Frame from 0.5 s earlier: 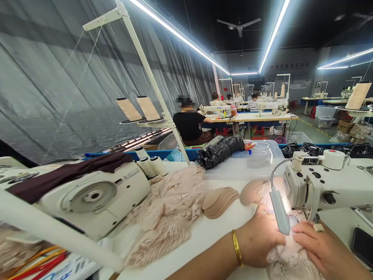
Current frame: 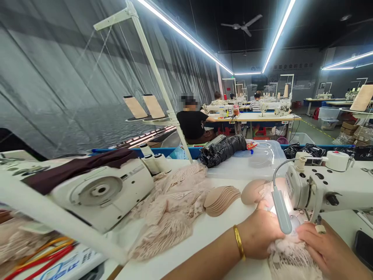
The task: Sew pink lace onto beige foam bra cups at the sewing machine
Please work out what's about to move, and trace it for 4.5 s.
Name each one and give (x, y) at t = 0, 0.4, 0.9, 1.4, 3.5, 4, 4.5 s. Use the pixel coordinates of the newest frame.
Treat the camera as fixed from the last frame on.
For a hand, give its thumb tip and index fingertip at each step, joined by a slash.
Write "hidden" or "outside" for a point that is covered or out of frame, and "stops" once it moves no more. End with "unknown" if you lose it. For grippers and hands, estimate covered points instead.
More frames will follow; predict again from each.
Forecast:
pink lace bra piece with foam cup: (291, 253) (290, 249) (288, 245) (287, 243) (286, 241) stops
left hand: (270, 245)/(276, 243) (276, 238)/(278, 237) (279, 245)/(282, 236) (275, 279)/(276, 255) (278, 242)/(284, 244) (278, 242)/(278, 244) (275, 245)/(273, 242)

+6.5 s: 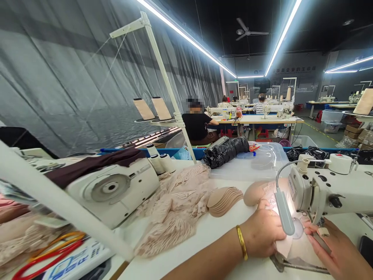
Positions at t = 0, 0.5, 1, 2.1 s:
pink lace bra piece with foam cup: (287, 237) (280, 222) (280, 218) (268, 198)
left hand: (278, 245)/(276, 241) (285, 254)/(277, 253) (286, 254)/(278, 249) (263, 163)/(261, 161)
right hand: (311, 241)/(304, 233) (310, 259)/(299, 262) (307, 250)/(297, 251) (303, 236)/(292, 227)

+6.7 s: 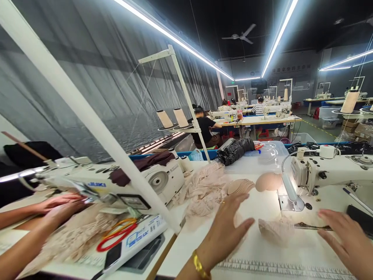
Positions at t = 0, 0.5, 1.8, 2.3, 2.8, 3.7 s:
pink lace bra piece with foam cup: (277, 232) (272, 243) (264, 223) (269, 235) (268, 217) (269, 212)
left hand: (250, 217)/(248, 196) (266, 226)/(262, 235) (248, 190)/(250, 192) (282, 238)/(285, 213) (270, 229)/(263, 229) (285, 221)/(283, 223)
right hand: (319, 230)/(315, 216) (293, 216)/(295, 228) (286, 206)/(287, 218) (283, 221)/(287, 228) (289, 220)/(279, 221) (303, 225)/(296, 232)

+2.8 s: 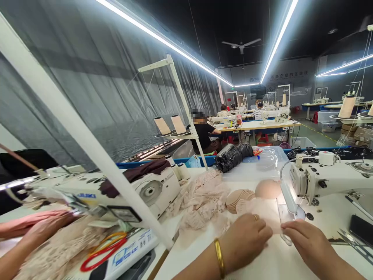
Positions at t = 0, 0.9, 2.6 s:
pink lace bra piece with foam cup: (268, 229) (269, 223) (274, 217)
left hand: (270, 244)/(263, 244) (286, 233)/(284, 236) (293, 220)/(288, 217)
right hand: (290, 233)/(280, 234) (306, 238)/(299, 246) (305, 222)/(296, 222)

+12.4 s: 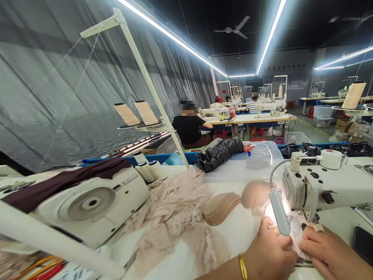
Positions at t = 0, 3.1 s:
right hand: (314, 255)/(306, 262) (301, 237)/(297, 239)

